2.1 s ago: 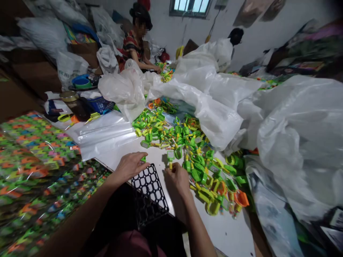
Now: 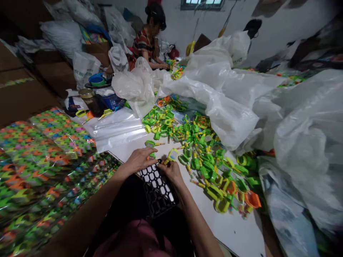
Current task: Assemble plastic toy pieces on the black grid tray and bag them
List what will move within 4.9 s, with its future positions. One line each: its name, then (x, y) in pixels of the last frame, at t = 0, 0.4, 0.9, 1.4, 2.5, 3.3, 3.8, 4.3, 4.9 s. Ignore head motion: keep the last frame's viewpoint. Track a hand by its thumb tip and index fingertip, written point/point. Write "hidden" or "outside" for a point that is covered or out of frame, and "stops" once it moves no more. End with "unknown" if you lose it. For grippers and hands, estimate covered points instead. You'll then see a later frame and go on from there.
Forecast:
black grid tray: (157, 184) (156, 181) (155, 180) (154, 181) (147, 170) (162, 166) (164, 168) (167, 170) (163, 172)
green toy piece with yellow handle: (151, 144) (151, 144) (152, 141) (173, 156) (147, 144) hidden hidden hidden hidden
green toy piece with yellow handle: hidden hidden hidden hidden (159, 131) (150, 159) hidden hidden hidden
left hand: (156, 160)/(157, 152) (157, 162)/(158, 152) (157, 158)/(153, 152) (158, 158)/(155, 151) (126, 136)/(124, 133) (151, 143)/(150, 139) unknown
right hand: (161, 163)/(164, 164) (159, 164)/(157, 161) (160, 149)/(157, 146) (161, 159)/(161, 162) (162, 130)/(160, 128) (144, 164)/(144, 160) (175, 166)/(173, 160) (244, 200)/(247, 204) (255, 202)/(259, 202)

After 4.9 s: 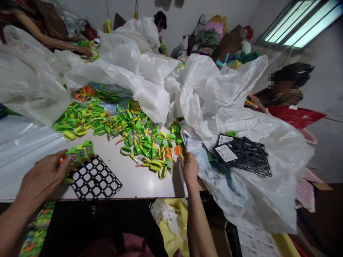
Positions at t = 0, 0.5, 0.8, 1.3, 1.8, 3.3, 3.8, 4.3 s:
black grid tray: (94, 178) (96, 177) (93, 181) (93, 184) (93, 181) (109, 175) (111, 168) (103, 176)
green toy piece with yellow handle: (125, 151) (125, 151) (125, 151) (125, 151) (123, 151) (95, 179) (101, 171) (91, 160)
left hand: (70, 155)/(70, 156) (73, 154)/(69, 156) (45, 153)/(53, 148) (61, 152)/(67, 146) (70, 156)/(70, 150) (92, 171)/(82, 154) (97, 171)/(86, 158) (85, 162)/(75, 152)
right hand: (179, 155)/(182, 153) (167, 155)/(168, 155) (165, 152)/(168, 151) (165, 152)/(167, 152) (129, 159)/(130, 159) (86, 183)/(81, 181) (87, 180)/(81, 174) (88, 174)/(86, 175)

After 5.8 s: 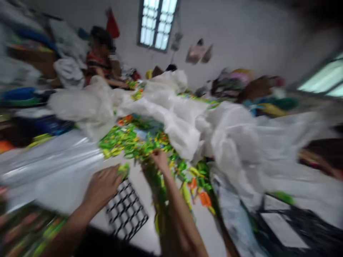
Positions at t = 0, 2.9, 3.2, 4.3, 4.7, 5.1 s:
black grid tray: (126, 208) (107, 209) (107, 209) (103, 218) (100, 220) (103, 219)
orange toy piece with yellow handle: hidden hidden (152, 136) (128, 193) (128, 193) (126, 183)
left hand: (120, 175)/(122, 169) (83, 159)/(86, 154) (92, 168)/(94, 159) (110, 177)/(114, 170) (104, 173)/(109, 161) (104, 175)/(102, 176)

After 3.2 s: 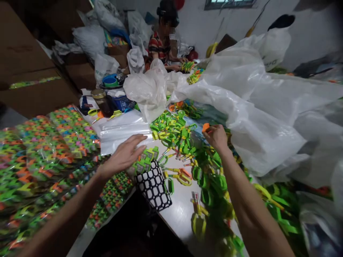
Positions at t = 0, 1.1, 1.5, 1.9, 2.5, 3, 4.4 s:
black grid tray: (153, 186) (148, 187) (147, 189) (149, 188) (140, 183) (147, 186) (144, 190)
orange toy piece with yellow handle: (206, 128) (172, 178) (172, 178) (171, 168) (151, 155) hidden hidden
left hand: (146, 145)/(148, 137) (157, 156)/(160, 151) (154, 151)/(158, 142) (153, 153)/(151, 153) (157, 160)/(150, 151) (160, 156)/(156, 155) (158, 157)/(156, 158)

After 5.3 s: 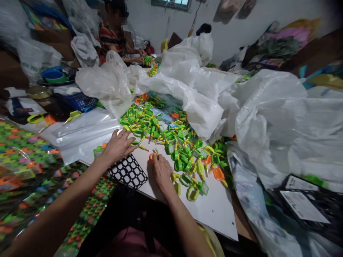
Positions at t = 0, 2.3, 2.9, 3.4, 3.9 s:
black grid tray: (128, 171) (124, 168) (124, 168) (124, 168) (122, 164)
orange toy piece with yellow handle: hidden (164, 171) (160, 177) (146, 176) (132, 169)
left hand: (136, 145)/(135, 141) (169, 172)/(167, 170) (165, 179)/(164, 178) (146, 177)/(145, 180) (121, 144)/(115, 135)
right hand: (158, 161)/(155, 158) (206, 177)/(199, 170) (169, 176)/(168, 175) (152, 177)/(149, 178) (120, 171)/(119, 170)

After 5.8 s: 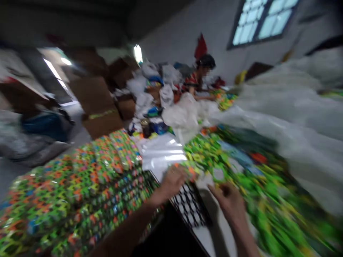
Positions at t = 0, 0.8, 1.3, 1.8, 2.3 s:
black grid tray: (189, 203) (187, 212) (186, 199) (188, 200) (180, 205)
left hand: (183, 179)/(188, 175) (185, 183)/(187, 176) (181, 168)/(184, 164) (187, 176)/(190, 173) (192, 187)/(190, 173)
right hand: (204, 185)/(211, 193) (186, 190)/(183, 189) (217, 192)/(218, 190) (217, 183)/(222, 194) (184, 191)/(183, 189)

